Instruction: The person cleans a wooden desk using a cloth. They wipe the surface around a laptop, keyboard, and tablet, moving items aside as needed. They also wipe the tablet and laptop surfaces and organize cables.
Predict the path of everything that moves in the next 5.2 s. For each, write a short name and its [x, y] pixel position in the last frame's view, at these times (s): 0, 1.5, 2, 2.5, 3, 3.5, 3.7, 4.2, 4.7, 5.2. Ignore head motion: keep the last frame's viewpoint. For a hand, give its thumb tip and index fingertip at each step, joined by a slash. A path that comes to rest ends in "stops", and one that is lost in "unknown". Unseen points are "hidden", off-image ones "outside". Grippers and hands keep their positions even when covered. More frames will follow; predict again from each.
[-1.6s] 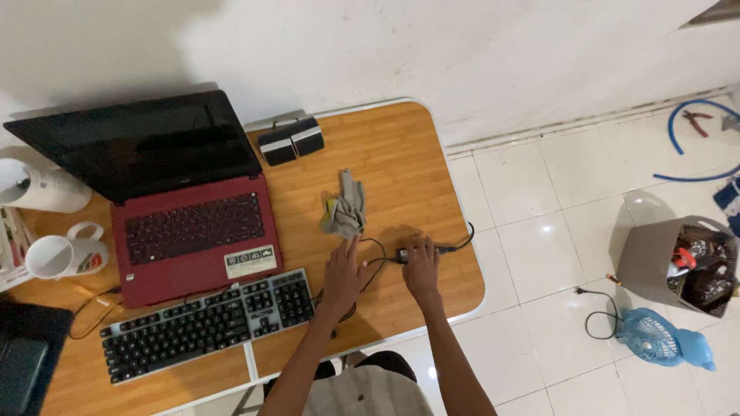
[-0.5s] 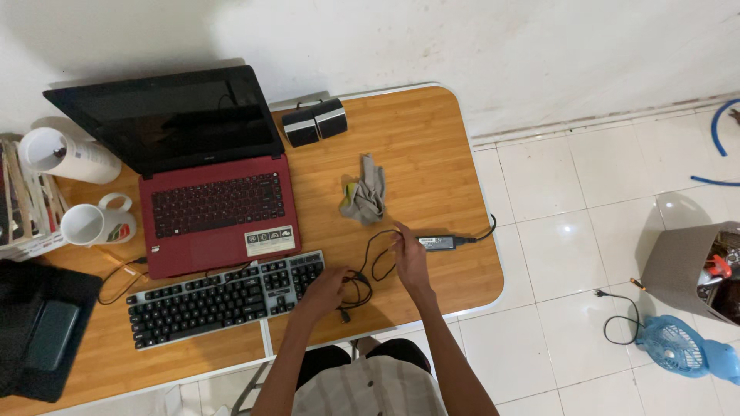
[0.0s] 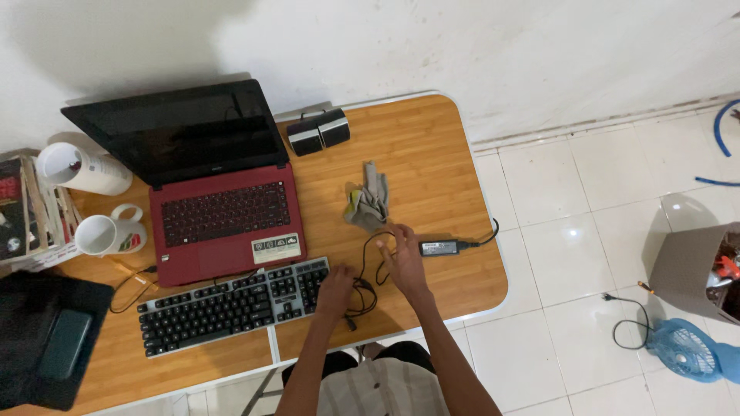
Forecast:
black laptop charger with cables: [438, 247] [425, 248] [406, 242] [395, 225] [394, 224] [398, 221] [389, 219] [397, 210] [399, 201] [368, 234]
left hand: [345, 285]/[350, 273] [255, 214]/[264, 205] [276, 201]/[279, 190] [283, 213]/[285, 197] [297, 225]/[292, 221] [299, 221]/[298, 223] [290, 206]/[282, 203] [282, 193]/[283, 193] [252, 192]/[257, 195] [208, 187]/[212, 189]
right hand: [379, 242]/[390, 223] [345, 242]/[337, 225] [302, 242]/[308, 237] [295, 234]/[300, 222] [304, 231]/[302, 203] [300, 229]/[301, 215] [299, 223]/[301, 215] [320, 218]/[324, 203] [377, 208]/[377, 195] [328, 228]/[332, 223]

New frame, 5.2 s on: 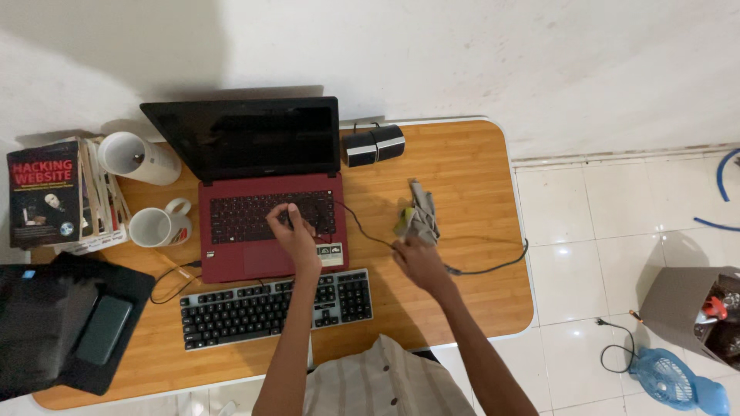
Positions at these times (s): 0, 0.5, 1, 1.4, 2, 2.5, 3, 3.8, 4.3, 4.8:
black laptop charger with cables: [439, 266] [359, 240] [348, 250] [343, 251] [342, 247] [341, 242] [312, 226] [405, 259] [410, 258] [358, 240]
left hand: [293, 205]/[292, 206] [278, 218]/[282, 212] [287, 208]/[284, 196] [317, 216]/[321, 206] [339, 229]/[346, 223] [325, 230]/[335, 217] [259, 197]/[263, 182] [272, 210]/[270, 192] [345, 227]/[353, 217] [295, 208]/[300, 192]
right hand: [394, 253]/[396, 247] [369, 245]/[372, 244] [354, 254]/[357, 253] [352, 254]/[357, 254] [355, 249]/[357, 246] [375, 238]/[382, 238] [360, 250]/[364, 249] [342, 251]/[351, 251] [347, 240]/[353, 237] [374, 231]/[377, 240]

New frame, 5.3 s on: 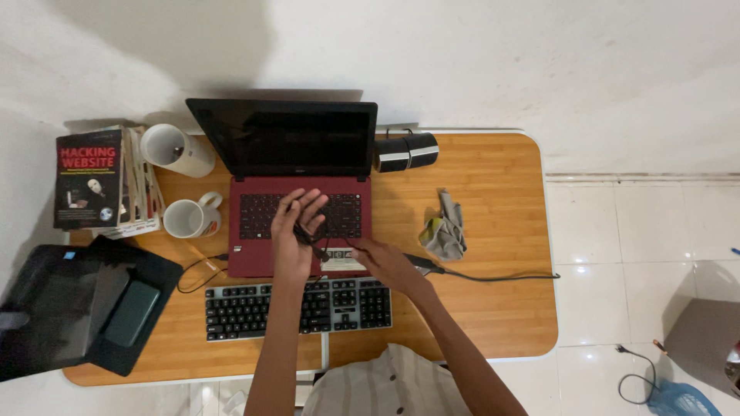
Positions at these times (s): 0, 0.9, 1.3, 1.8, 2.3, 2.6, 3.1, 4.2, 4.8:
black laptop charger with cables: [416, 262] [415, 254] [423, 249] [424, 276] [448, 269] [399, 242] [392, 258] [384, 248] [385, 250]
left hand: [295, 200]/[304, 190] [338, 217]/[348, 205] [302, 205]/[308, 183] [334, 209]/[325, 192] [382, 232]/[378, 234] [382, 240]/[380, 261] [379, 233]/[377, 256] [375, 228]/[375, 218] [370, 234]/[374, 247]
right hand: [355, 252]/[358, 248] [369, 215]/[358, 224] [377, 235]/[381, 229] [372, 266]/[375, 266] [381, 250]/[386, 253] [381, 251]/[395, 231] [393, 257]/[384, 240] [386, 246]/[388, 236] [384, 237]/[382, 231]

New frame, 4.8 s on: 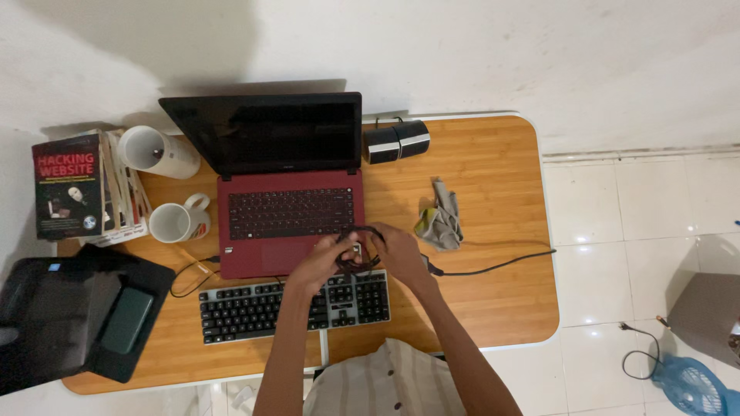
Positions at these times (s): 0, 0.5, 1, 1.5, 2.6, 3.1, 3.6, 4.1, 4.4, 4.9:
black laptop charger with cables: [372, 246] [397, 258] [378, 229] [326, 222] [306, 219] [295, 219] [356, 226] [365, 219] [366, 238] [378, 238]
left hand: [355, 231]/[361, 243] [315, 223]/[314, 248] [298, 212]/[295, 234] [283, 211]/[286, 219] [203, 209]/[216, 215] [259, 203]/[266, 213] [351, 224]/[354, 229] [373, 239]/[367, 223] [388, 269]/[379, 234] [369, 240]/[372, 236]
right hand: [371, 233]/[370, 226] [341, 237]/[343, 229] [402, 248]/[411, 234] [372, 250]/[384, 248] [411, 250]/[422, 246] [383, 266]/[387, 263] [351, 275]/[358, 263] [369, 253]/[375, 240] [367, 241]/[379, 236] [404, 232]/[410, 226]

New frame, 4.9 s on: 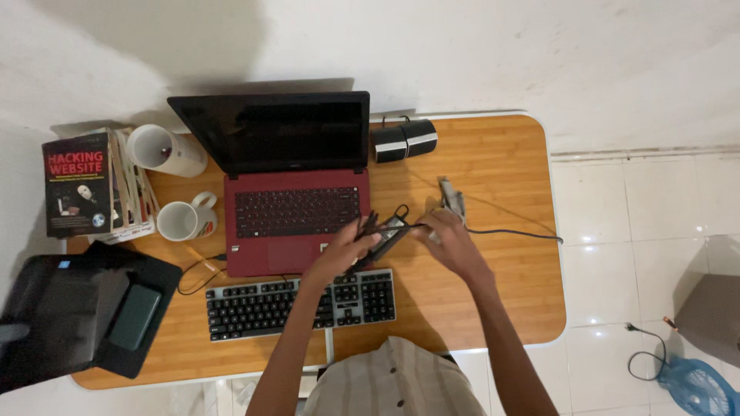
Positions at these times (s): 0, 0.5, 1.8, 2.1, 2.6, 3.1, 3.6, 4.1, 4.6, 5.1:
black laptop charger with cables: [387, 233] [388, 223] [349, 211] [386, 221] [353, 202] [357, 208] [373, 206] [382, 206] [404, 202] [390, 227]
left hand: [378, 235]/[381, 231] [375, 224]/[379, 244] [368, 214]/[368, 231] [378, 223]/[378, 243] [319, 194]/[324, 221] [345, 210]/[356, 229] [392, 235]/[388, 233] [403, 243]/[402, 229] [424, 252]/[419, 233] [366, 228]/[344, 209]
right hand: [414, 228]/[421, 222] [399, 204]/[415, 204] [373, 263]/[372, 254] [389, 238]/[401, 221] [423, 222]/[426, 226] [381, 227]/[404, 205] [380, 217]/[403, 241] [399, 216]/[397, 231] [419, 222]/[411, 225] [402, 239]/[392, 232]

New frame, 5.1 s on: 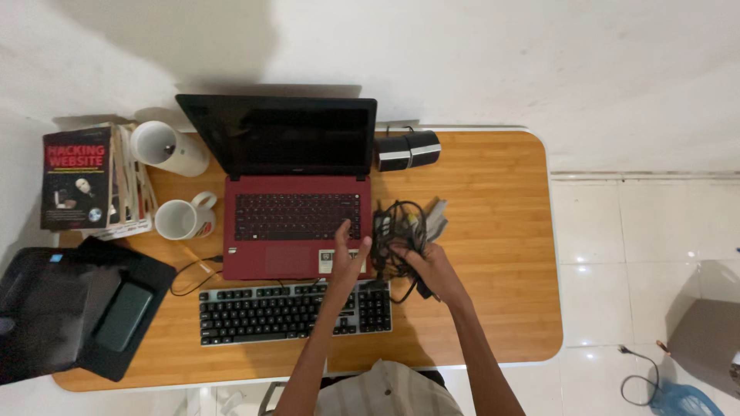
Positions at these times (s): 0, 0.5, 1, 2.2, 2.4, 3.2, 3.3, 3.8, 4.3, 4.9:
black laptop charger with cables: [392, 237] [339, 246] [287, 265] [33, 201] [25, 188] [31, 174] [25, 176] [45, 192] [38, 183] [38, 183]
left hand: [368, 237]/[347, 218] [335, 254]/[319, 245] [286, 270]/[259, 269] [4, 208]/outside outside [14, 176]/outside [12, 176]/outside [27, 184]/outside [28, 177]/[13, 164] [304, 226]/[301, 207]
right hand: [403, 249]/[394, 242] [365, 252]/[367, 270] [309, 262]/[334, 265] [15, 193]/[27, 149] [30, 179]/[36, 137] [30, 158]/[38, 123] [26, 162]/[41, 127] [71, 170]/[72, 147] [175, 186]/[178, 178] [372, 219]/[385, 204]

